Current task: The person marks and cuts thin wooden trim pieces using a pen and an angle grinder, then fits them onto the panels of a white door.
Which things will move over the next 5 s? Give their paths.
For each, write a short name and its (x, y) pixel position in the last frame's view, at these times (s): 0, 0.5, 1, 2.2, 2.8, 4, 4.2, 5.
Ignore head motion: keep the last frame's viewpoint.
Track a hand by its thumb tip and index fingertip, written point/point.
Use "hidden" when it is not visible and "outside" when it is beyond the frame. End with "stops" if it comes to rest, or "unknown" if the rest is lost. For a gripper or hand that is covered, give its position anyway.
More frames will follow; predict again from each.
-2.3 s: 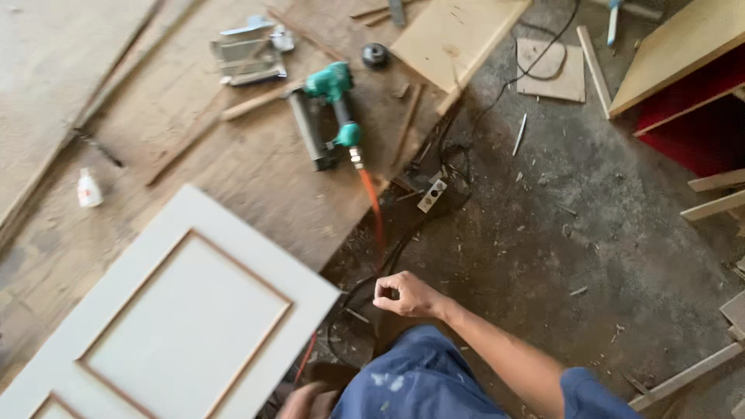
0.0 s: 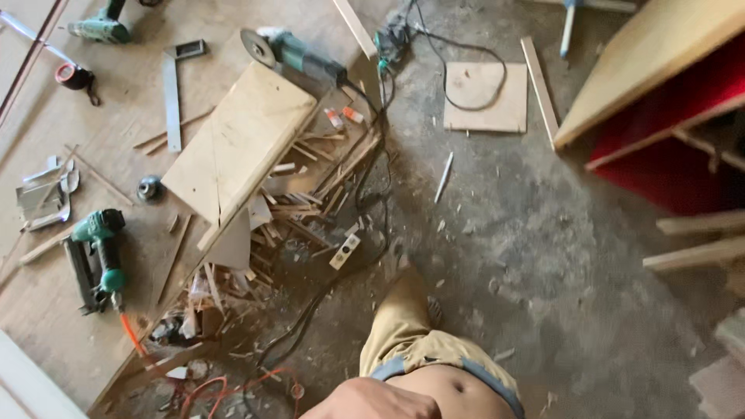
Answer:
long thin wooden trim strip: hidden outside outside (425, 133) outside outside outside outside
right hand: (305, 339)/(305, 349) (470, 179)/(471, 149) outside (404, 148)/(409, 130) outside outside outside outside

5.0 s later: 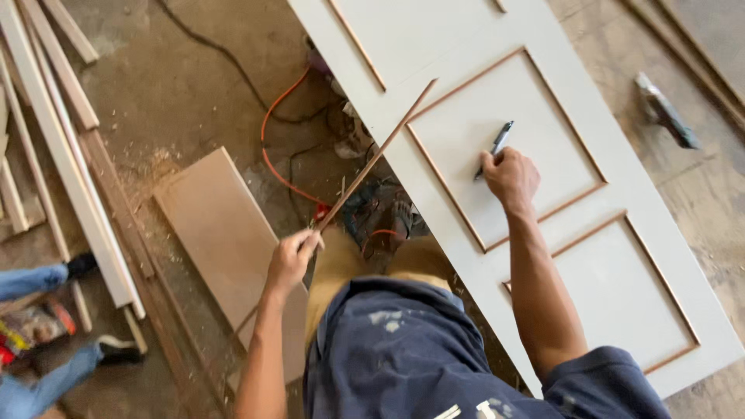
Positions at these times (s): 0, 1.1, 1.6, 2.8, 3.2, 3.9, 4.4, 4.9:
long thin wooden trim strip: (332, 214) (351, 177) (317, 167) (305, 143) (304, 145) (304, 137) stops
black pen: (495, 148) hidden (477, 60) (480, 43) stops
left hand: (316, 233)/(321, 248) (399, 138)/(403, 149) (374, 132)/(377, 145) (364, 112)/(360, 133) (363, 114)/(359, 132) (362, 107)/(360, 126) stops

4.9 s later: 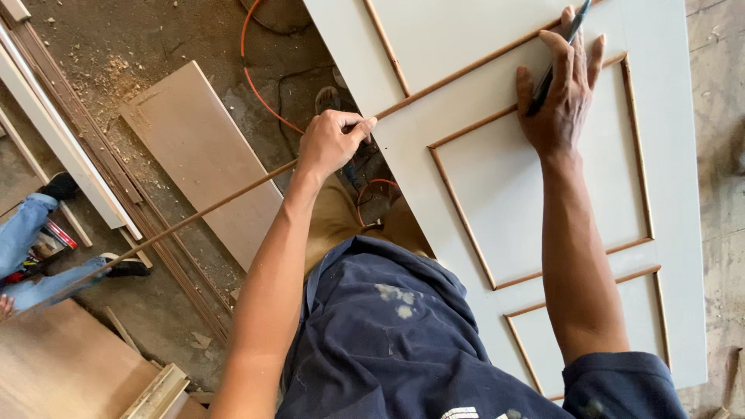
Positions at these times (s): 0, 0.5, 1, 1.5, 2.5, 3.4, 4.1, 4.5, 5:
black pen: (556, 58) (579, 74) (483, 124) (457, 132) stops
right hand: (523, 63)/(539, 39) (567, 71)/(570, 47) (434, 121)/(449, 108) (420, 123)/(427, 116) (421, 120)/(428, 117) (422, 121)/(428, 117) stops

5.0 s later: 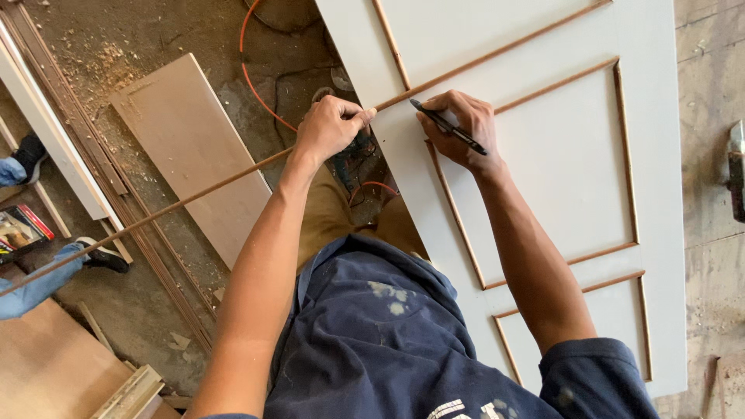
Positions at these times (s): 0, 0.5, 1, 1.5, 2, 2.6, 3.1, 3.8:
long thin wooden trim strip: (291, 151) (387, 146) (386, 234) outside outside outside outside outside
black pen: (449, 127) (537, 183) (534, 206) (539, 203) (539, 203) (539, 203) hidden hidden
left hand: (373, 115)/(370, 134) (380, 153)/(377, 176) (399, 233)/(397, 250) outside outside outside outside outside
right hand: (425, 114)/(429, 110) (546, 173)/(546, 157) (551, 216)/(558, 197) outside outside outside outside outside

